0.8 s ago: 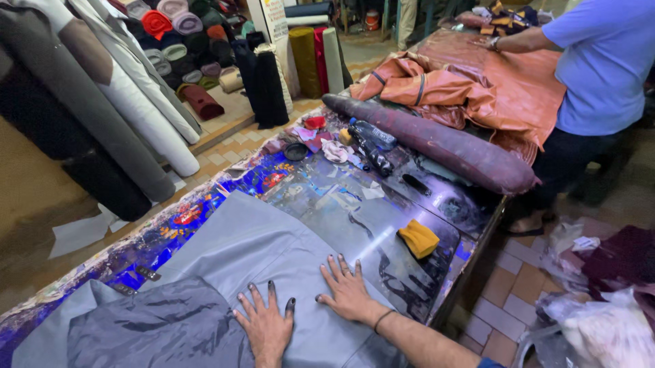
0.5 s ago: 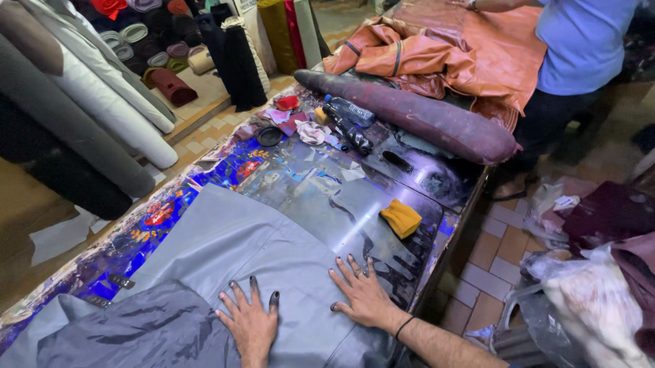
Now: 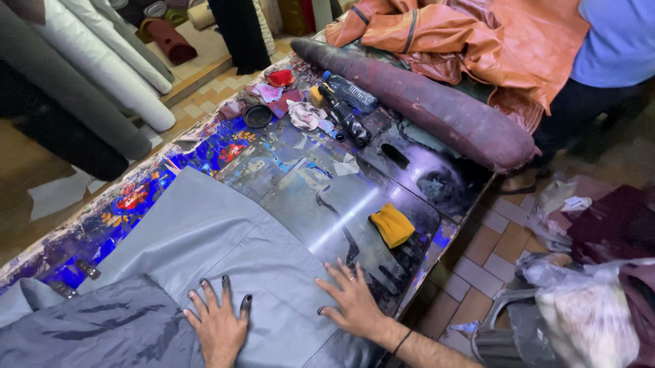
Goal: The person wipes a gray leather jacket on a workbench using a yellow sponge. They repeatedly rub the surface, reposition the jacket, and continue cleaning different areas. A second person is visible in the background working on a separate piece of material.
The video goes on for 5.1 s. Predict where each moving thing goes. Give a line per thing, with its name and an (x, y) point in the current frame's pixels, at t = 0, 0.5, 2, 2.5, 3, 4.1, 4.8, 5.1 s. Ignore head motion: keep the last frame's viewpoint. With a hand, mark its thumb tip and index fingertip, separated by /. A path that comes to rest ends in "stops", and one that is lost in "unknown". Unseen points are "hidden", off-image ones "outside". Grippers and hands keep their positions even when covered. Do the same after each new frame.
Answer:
yellow sponge with black stain: (392, 225) (413, 189) hidden (436, 145) stops
black plastic bottle: (345, 116) (345, 116) (346, 113) (390, 124) (409, 207) (416, 194) stops
left hand: (247, 300)/(223, 278) (244, 304)/(218, 281) (231, 287)/(204, 267) unknown
right hand: (324, 307)/(321, 274) (408, 204)/(409, 181) (331, 117)/(341, 94) (374, 141)/(380, 118) (407, 218)/(399, 187) (410, 200)/(416, 172) (412, 199)/(417, 176) (407, 206)/(411, 179)

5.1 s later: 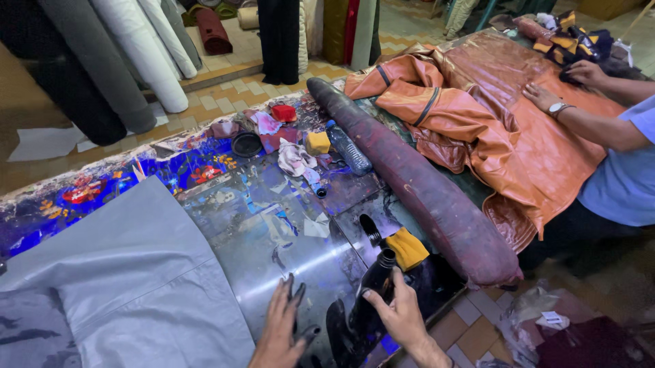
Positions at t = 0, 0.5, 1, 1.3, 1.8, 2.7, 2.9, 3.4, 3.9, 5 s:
yellow sponge with black stain: (406, 248) (406, 248) (402, 248) (401, 248) (458, 210) (461, 216) stops
black plastic bottle: (372, 290) (351, 313) (336, 318) (334, 312) (324, 298) (313, 275) (319, 272) (318, 266) (316, 243) (318, 233)
left hand: (308, 335)/(298, 287) (352, 331)/(343, 283) (340, 320)/(324, 282) (335, 318)/(319, 279) (326, 304)/(311, 267) (326, 284)/(309, 260) (328, 279)/(311, 255) (325, 272)/(309, 243) (323, 247)/(314, 220) (325, 237)/(324, 213)
right hand: (364, 297)/(379, 266) (349, 321)/(356, 282) (384, 272)/(400, 240) (393, 260)/(406, 238) (462, 212)/(472, 197) (467, 219)/(473, 204) (465, 220)/(472, 204) (465, 216)/(470, 201) (466, 216)/(472, 201) (463, 217)/(468, 204)

